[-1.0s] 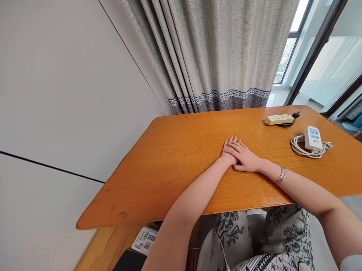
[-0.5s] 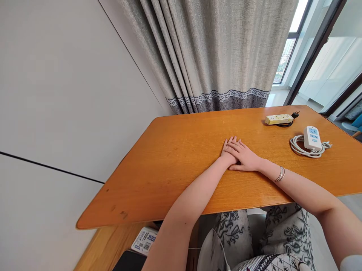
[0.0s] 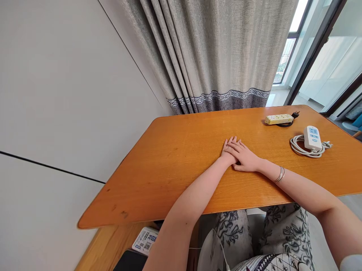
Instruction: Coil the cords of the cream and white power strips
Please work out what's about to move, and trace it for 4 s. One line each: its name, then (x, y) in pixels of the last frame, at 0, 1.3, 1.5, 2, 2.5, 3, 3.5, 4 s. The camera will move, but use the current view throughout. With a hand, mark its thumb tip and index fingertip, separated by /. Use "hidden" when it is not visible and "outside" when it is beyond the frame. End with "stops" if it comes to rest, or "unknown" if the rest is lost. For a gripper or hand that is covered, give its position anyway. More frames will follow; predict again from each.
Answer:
white power strip with cord: (313, 139) (313, 139) (313, 139) (313, 139) (312, 136) (274, 138) (310, 121) (335, 132)
left hand: (242, 155)/(240, 141) (240, 155)/(240, 142) (241, 155)/(240, 142) (242, 152)/(241, 141) (243, 148)/(239, 139) (256, 153)/(255, 143) (235, 159)/(235, 157) (162, 135)/(162, 132)
right hand: (233, 165)/(224, 150) (228, 168)/(223, 150) (228, 168)/(223, 150) (231, 165)/(227, 148) (296, 140)/(312, 134) (274, 146)/(279, 135) (299, 134)/(312, 121) (319, 139)/(333, 131)

